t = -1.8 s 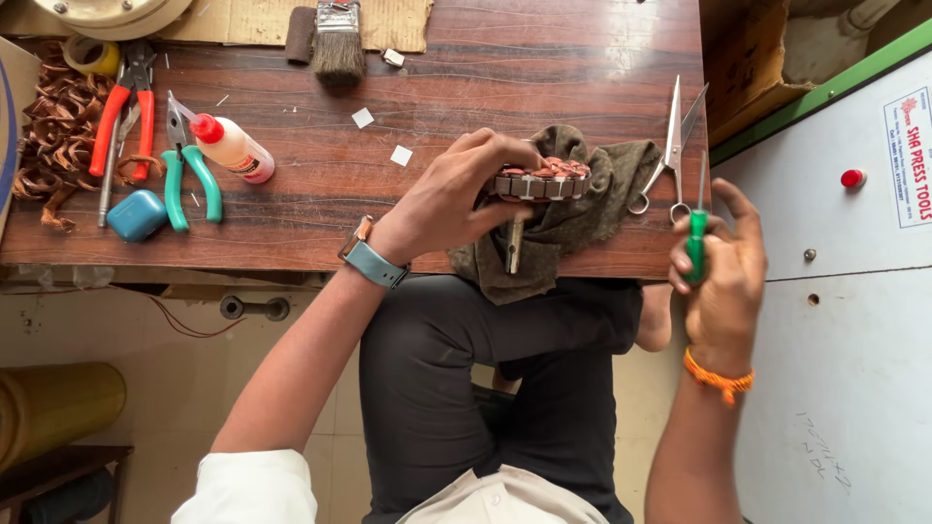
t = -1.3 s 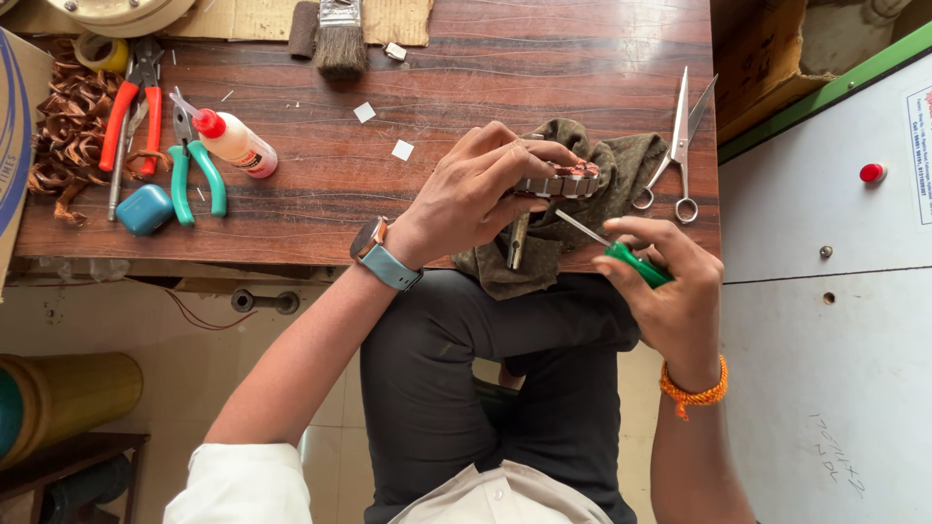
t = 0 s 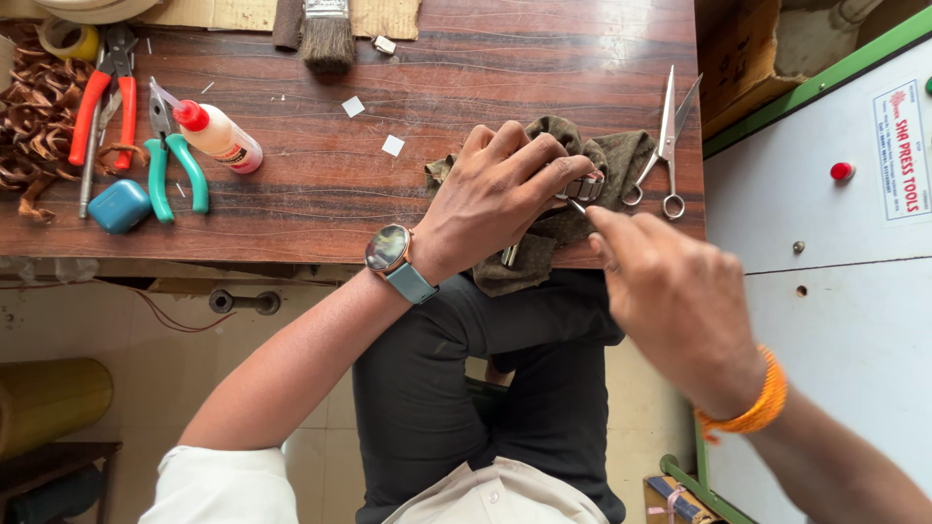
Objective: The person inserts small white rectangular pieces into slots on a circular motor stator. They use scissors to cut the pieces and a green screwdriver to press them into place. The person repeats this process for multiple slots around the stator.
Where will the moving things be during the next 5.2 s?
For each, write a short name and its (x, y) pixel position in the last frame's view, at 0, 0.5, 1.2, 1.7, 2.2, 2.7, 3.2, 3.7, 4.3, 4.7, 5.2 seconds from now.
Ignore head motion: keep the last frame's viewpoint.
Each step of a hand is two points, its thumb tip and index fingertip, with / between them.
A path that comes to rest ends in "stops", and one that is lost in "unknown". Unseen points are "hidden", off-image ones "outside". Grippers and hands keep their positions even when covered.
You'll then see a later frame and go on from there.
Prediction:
motor stator with copper windings and shaft: (553, 185) (555, 189) (557, 181) (547, 177) (540, 175) (547, 175) (554, 177) (554, 170) (498, 133) (480, 126) (484, 142)
green-handled screwdriver: (594, 218) (592, 213) (637, 236) (615, 239) (592, 236) (624, 212) (632, 205) (656, 218) (677, 214) (585, 215) (542, 212)
left hand: (556, 196)/(592, 158) (567, 205)/(589, 160) (555, 211)/(587, 160) (543, 196)/(561, 155) (536, 183)/(567, 150) (543, 188)/(581, 155) (560, 196)/(600, 157) (548, 187)/(583, 114) (547, 190)/(513, 44) (518, 191)/(445, 30) (524, 212)/(479, 82)
right hand: (596, 241)/(594, 207) (621, 250)/(595, 208) (628, 243)/(617, 204) (604, 237)/(600, 205) (583, 234)/(579, 206) (607, 217)/(593, 184) (619, 210)/(614, 185) (672, 210)/(645, 202) (706, 198)/(663, 199) (594, 219)/(579, 196) (535, 213)/(529, 176)

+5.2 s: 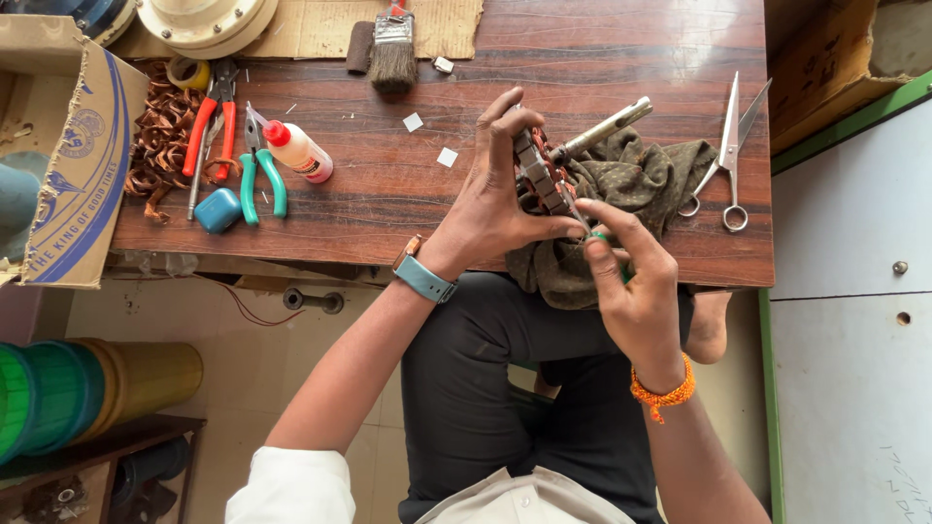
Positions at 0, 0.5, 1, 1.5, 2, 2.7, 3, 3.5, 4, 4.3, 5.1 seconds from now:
motor stator with copper windings and shaft: (542, 167) (560, 183) (537, 191) (514, 173) (526, 149) (572, 198) (569, 195) (566, 190) (560, 188) stops
green-handled screwdriver: (597, 236) (627, 262) (622, 244) (559, 242) (677, 248) (735, 289) (707, 265) (659, 246) (637, 251) (623, 245) (615, 239)
left hand: (579, 235)/(539, 112) (583, 248)/(573, 118) (548, 247)/(547, 157) (548, 213)/(514, 132) (525, 185)/(506, 112) (555, 196)/(622, 178) (566, 210)/(605, 158) (566, 214)/(591, 169) (554, 203)/(582, 175) (556, 202)/(580, 174) (553, 194)/(578, 168)
right hand: (590, 237)/(585, 201) (602, 253)/(594, 209) (593, 240)/(578, 200) (542, 233)/(545, 194) (655, 272)/(699, 206) (699, 270)/(701, 259) (683, 262)/(707, 230) (629, 238)/(659, 223) (612, 245)/(643, 229) (592, 230)/(616, 216) (585, 223)/(604, 215)

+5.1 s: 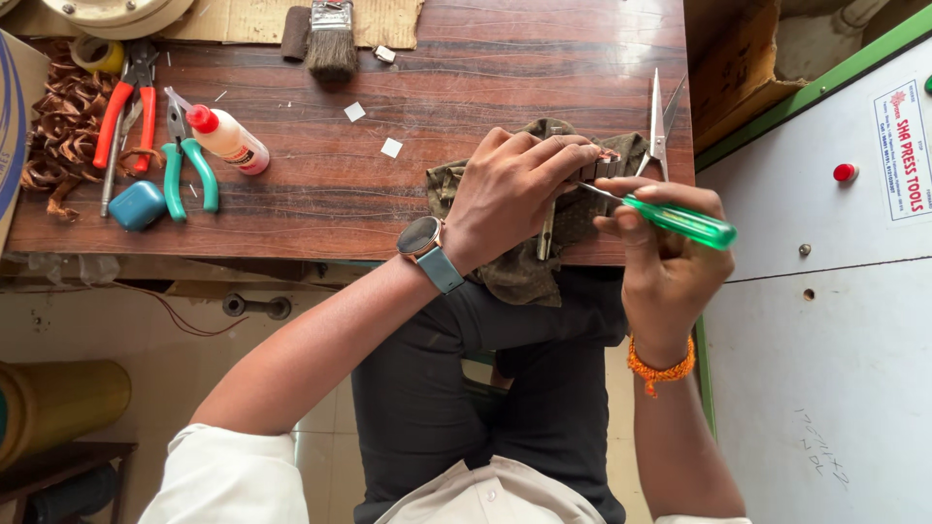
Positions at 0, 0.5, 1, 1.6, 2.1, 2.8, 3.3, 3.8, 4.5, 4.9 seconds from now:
motor stator with copper windings and shaft: (566, 167) (564, 175) (562, 173) (551, 174) (533, 176) (529, 171) (530, 172) (532, 176) (537, 177) (546, 162)
green-handled screwdriver: (661, 215) (629, 239) (617, 247) (733, 232) (700, 246) (581, 236) (573, 235) (606, 212) (687, 219) (684, 232)
left hand: (564, 178)/(594, 146) (566, 179)/(601, 149) (569, 181)/(594, 151) (562, 196)/(587, 150) (523, 201)/(554, 159) (517, 191)/(535, 152) (526, 192)/(550, 156) (528, 199)/(547, 165) (532, 201)/(557, 158) (542, 195)/(563, 105)
right hand: (626, 202)/(644, 191) (587, 218)/(611, 209) (579, 219)/(596, 212) (720, 232)/(710, 201) (696, 248)/(714, 197) (565, 234)/(576, 206) (558, 237)/(560, 203) (578, 219)/(570, 190) (702, 201)/(683, 196) (704, 224)/(690, 207)

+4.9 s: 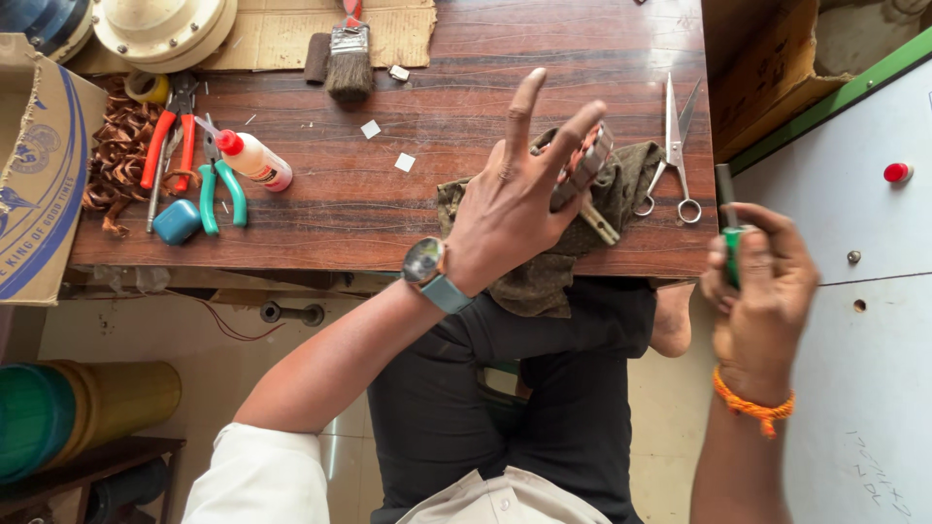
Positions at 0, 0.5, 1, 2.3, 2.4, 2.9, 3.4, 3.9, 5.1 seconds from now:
motor stator with copper windings and shaft: (575, 172) (562, 194) (483, 171) (529, 186) (516, 188) (505, 182) (545, 179) (549, 185) (534, 193)
green-handled screwdriver: (731, 237) (667, 247) (568, 260) (583, 266) (563, 272) (546, 309) (719, 293) (608, 160) (575, 144)
left hand: (573, 205)/(590, 112) (528, 261)/(627, 146) (500, 237)/(476, 138) (516, 248)/(541, 147) (514, 243)/(521, 148) (513, 234)/(515, 131) (539, 200)/(561, 108) (535, 181)/(609, 154) (564, 214)/(571, 161)
right hand: (753, 228)/(736, 211) (688, 243)/(671, 227) (557, 265)/(559, 241) (552, 255)/(554, 217) (533, 259)/(537, 219) (532, 311)/(530, 262) (683, 328)/(743, 257) (628, 188)/(599, 124) (565, 209)/(580, 175)

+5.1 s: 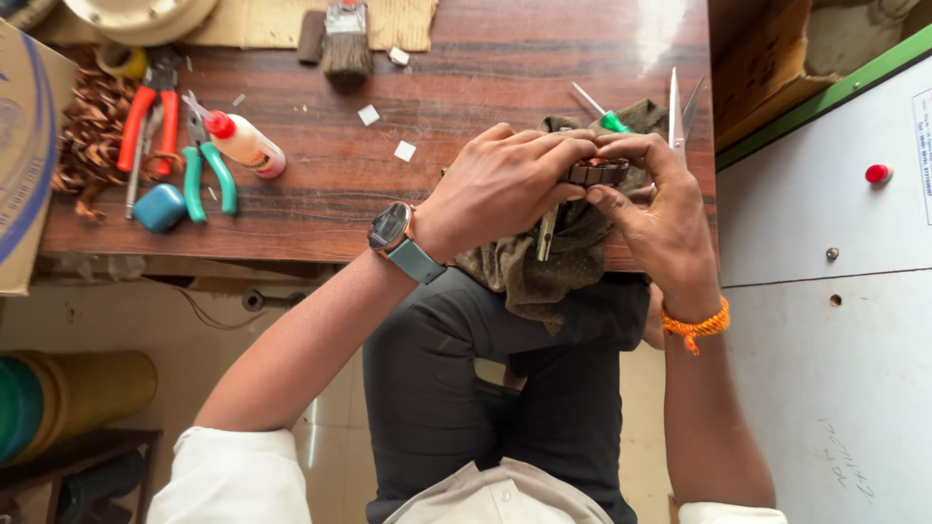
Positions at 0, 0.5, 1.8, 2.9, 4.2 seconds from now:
steel scissors: (677, 143) (673, 146) (701, 217) (583, 307) (680, 111)
small white rectangular piece: (405, 150) (405, 150) (450, 214) (567, 243) (533, 186)
left hand: (585, 197)/(593, 142) (381, 167)/(370, 129) (437, 214)/(444, 205) (561, 235)/(566, 236) (519, 185)/(519, 182)
right hand: (585, 192)/(601, 157) (657, 200)/(688, 187) (673, 267)/(672, 236) (580, 395)/(549, 338) (625, 255)/(617, 238)

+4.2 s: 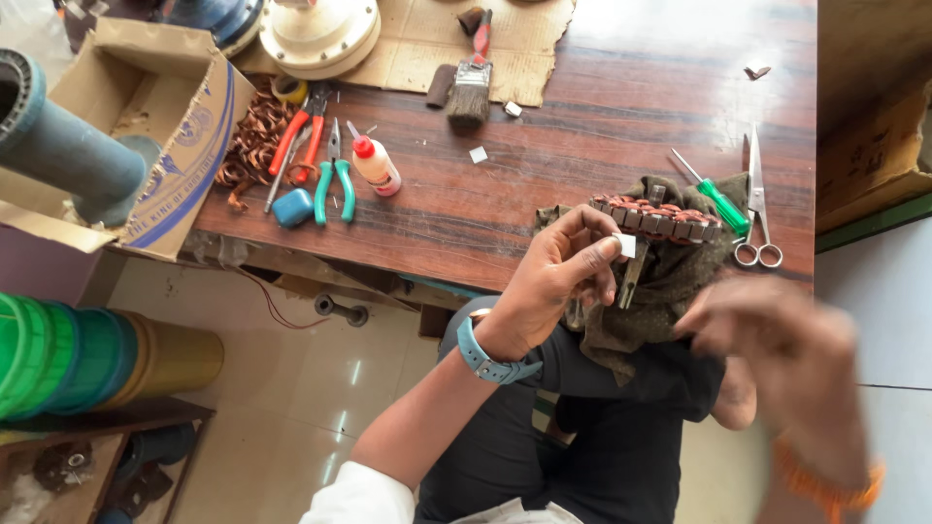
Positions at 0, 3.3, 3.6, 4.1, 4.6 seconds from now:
small white rectangular piece: (625, 245) (482, 305) (501, 326) (701, 350) (751, 359)
left hand: (612, 242)/(611, 239) (465, 311)/(471, 301) (479, 322)/(489, 311) (677, 340)/(680, 335) (735, 347)/(734, 334)

